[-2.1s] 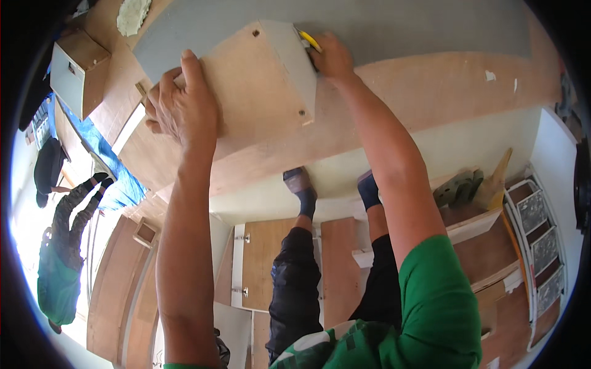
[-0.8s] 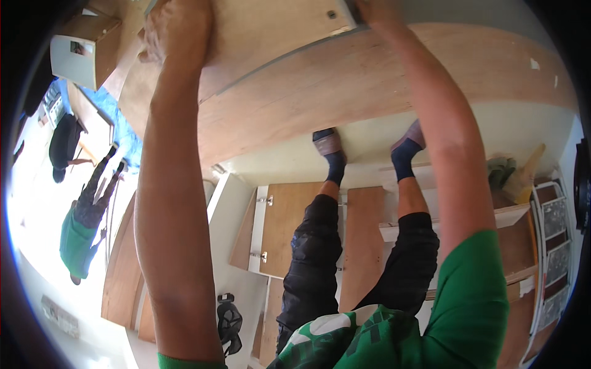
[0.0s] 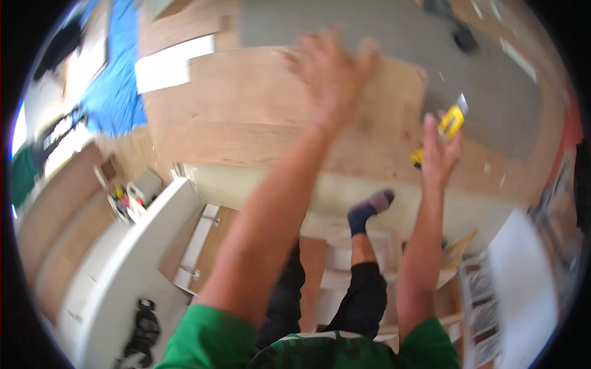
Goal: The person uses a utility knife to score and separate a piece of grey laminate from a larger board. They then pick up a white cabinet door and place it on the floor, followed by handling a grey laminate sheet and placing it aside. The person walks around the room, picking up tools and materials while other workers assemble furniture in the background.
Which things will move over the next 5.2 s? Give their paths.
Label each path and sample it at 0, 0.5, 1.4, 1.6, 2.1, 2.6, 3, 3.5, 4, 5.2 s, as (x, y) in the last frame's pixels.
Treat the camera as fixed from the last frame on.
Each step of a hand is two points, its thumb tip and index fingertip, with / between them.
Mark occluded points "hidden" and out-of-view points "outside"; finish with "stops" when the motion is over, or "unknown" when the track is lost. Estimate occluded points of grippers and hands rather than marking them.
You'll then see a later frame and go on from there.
yellow utility knife: (448, 125) (460, 107) (409, 107) (395, 94) (388, 79) (389, 78) (380, 104) (401, 93) (390, 79) (396, 90)
plywood box with white laminate sides: (295, 92) (316, 63) (366, 100) (368, 95) (371, 99) stops
left hand: (373, 50)/(336, 32) (397, 54)/(386, 45) (380, 79)/(356, 49) (374, 77)/(347, 48) (376, 79)/(350, 51) stops
right hand: (424, 120)/(439, 115) (443, 109)/(452, 107) (407, 110)/(405, 113) (395, 97)/(393, 101) (388, 82)/(388, 88) (389, 86)/(387, 87) (383, 113)/(381, 109) (397, 98)/(397, 102) (390, 84)/(390, 89) (395, 94)/(395, 99)

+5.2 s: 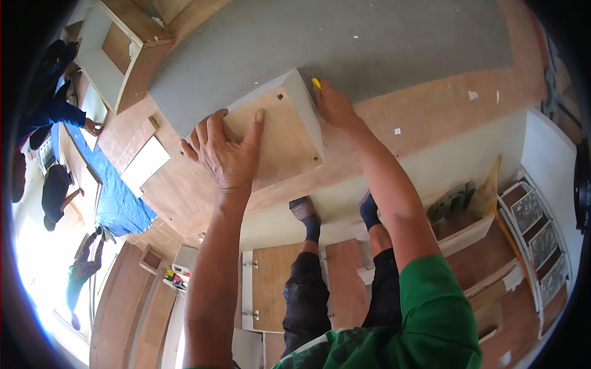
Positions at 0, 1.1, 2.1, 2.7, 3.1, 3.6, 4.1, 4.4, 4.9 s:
yellow utility knife: (316, 84) (303, 75) (304, 78) (328, 118) (307, 79) (303, 76) (316, 107) (327, 128) (305, 76)
right hand: (316, 90)/(322, 91) (310, 82)/(312, 83) (311, 87)/(312, 87) (327, 125)/(331, 124) (308, 83)/(315, 86) (311, 83)/(313, 84) (322, 114)/(323, 113) (332, 129)/(335, 128) (306, 80)/(312, 82)

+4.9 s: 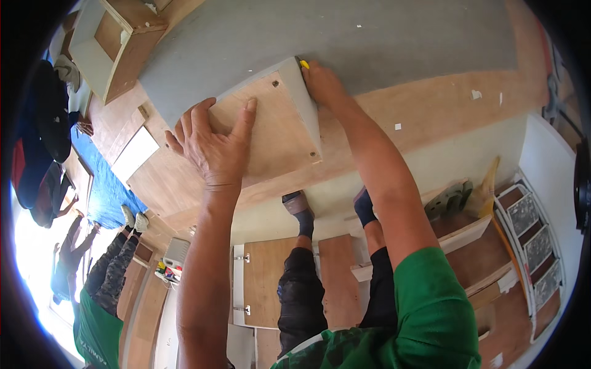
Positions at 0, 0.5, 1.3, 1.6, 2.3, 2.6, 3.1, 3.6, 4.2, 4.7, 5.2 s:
yellow utility knife: (304, 65) (301, 64) (327, 122) (320, 95) (303, 65) (299, 65) (317, 113) (396, 231) (411, 270) (407, 266) (389, 287)
plywood box with white laminate sides: (264, 127) (266, 128) (262, 124) (261, 126) (267, 128) (263, 128) (254, 126) (206, 164) (204, 159) (185, 243) (144, 245)
left hand: (251, 107)/(214, 103) (252, 108)/(213, 103) (251, 102)/(213, 99) (252, 109)/(213, 107) (253, 108)/(213, 104) (251, 107)/(213, 104) (248, 108)/(209, 105) (262, 133)/(238, 128) (242, 149)/(273, 118) (146, 267)/(152, 252) (114, 259)/(119, 250)
right hand: (304, 69)/(311, 71) (307, 71)/(310, 72) (329, 123)/(334, 121) (319, 103)/(327, 104) (308, 71)/(312, 73) (309, 72)/(309, 73) (321, 119)/(324, 113) (391, 228)/(392, 236) (402, 268)/(408, 265) (400, 262)/(406, 257) (380, 285)/(386, 284)

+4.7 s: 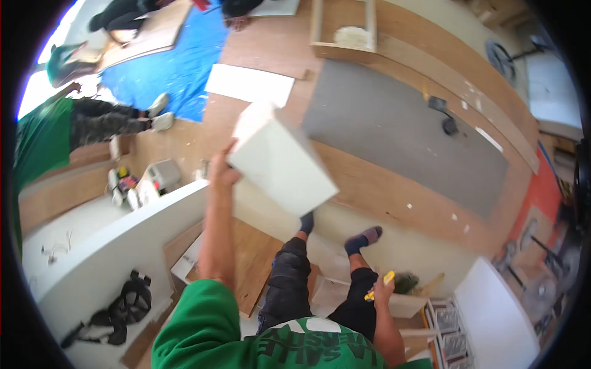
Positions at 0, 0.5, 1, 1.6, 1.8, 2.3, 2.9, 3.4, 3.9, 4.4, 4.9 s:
yellow utility knife: (382, 283) (374, 284) (384, 290) (371, 276) (372, 282) (369, 281) (332, 174) (369, 185) (391, 209) stops
plywood box with white laminate sides: (282, 161) (208, 131) (217, 137) (212, 143) (211, 146) (215, 142) (269, 155) (307, 171) (338, 174) (348, 171) (324, 169)
left hand: (234, 141)/(245, 141) (185, 106)/(182, 108) (189, 137)/(190, 143) (176, 143)/(188, 156) (176, 140)/(188, 152) (185, 145)/(197, 156) (298, 197)/(293, 199) (338, 213)/(334, 210) (294, 253)/(290, 249) (293, 253)/(292, 251) (261, 168)/(260, 165)
right hand: (380, 277)/(384, 277) (370, 281)/(373, 283) (378, 285)/(382, 287) (365, 271)/(368, 274) (366, 277)/(369, 279) (363, 277)/(366, 280) (315, 184)/(330, 168) (353, 174)/(366, 168) (387, 187)/(388, 198) stops

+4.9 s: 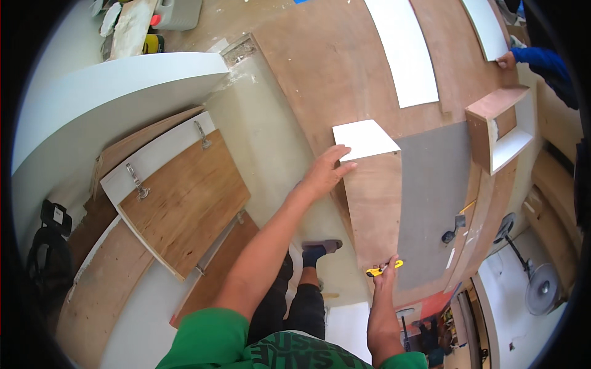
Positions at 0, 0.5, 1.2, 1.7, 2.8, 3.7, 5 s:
yellow utility knife: (384, 268) (384, 270) (383, 293) (362, 319) (462, 214) (428, 256) (428, 256)
plywood box with white laminate sides: (371, 192) (369, 196) (339, 187) (329, 191) (331, 77) (343, 108) (343, 108)
left hand: (352, 165)/(347, 149) (337, 197)/(329, 195) (329, 208)/(331, 210) (263, 175)/(282, 181) (250, 11)/(258, 27) (383, 196)/(376, 195) (403, 206)/(399, 202)
right hand: (397, 254)/(389, 260) (397, 255)/(390, 260) (365, 277)/(369, 273) (302, 285)/(320, 284) (376, 161)/(399, 132) (400, 229)/(403, 229) (406, 216)/(406, 221)

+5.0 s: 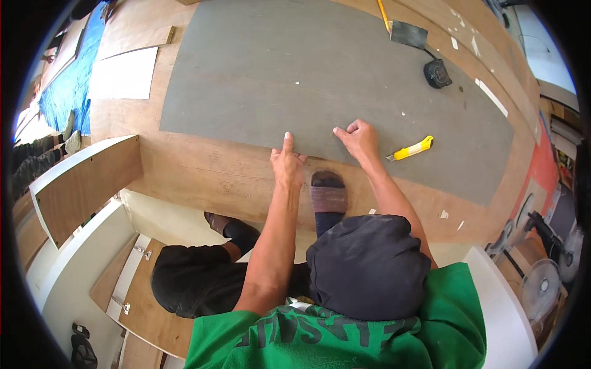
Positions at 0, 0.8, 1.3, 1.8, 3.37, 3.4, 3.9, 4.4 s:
grey laminate sheet: (319, 97) (287, 104) (282, 99) (257, 93) (253, 106) (255, 103) (296, 103) (301, 109)
left hand: (288, 133)/(288, 135) (229, 118)/(227, 128) (229, 120)/(229, 127) (197, 118)/(199, 117) (208, 123)/(211, 123) (212, 126)/(217, 126) (261, 133)/(265, 131) (318, 144)/(315, 147)
right hand: (336, 130)/(350, 135) (289, 100)/(286, 83) (265, 92)/(259, 88) (206, 73)/(212, 69) (199, 64)/(205, 59) (205, 59)/(211, 55) (353, 105)/(361, 103) (339, 96)/(343, 92)

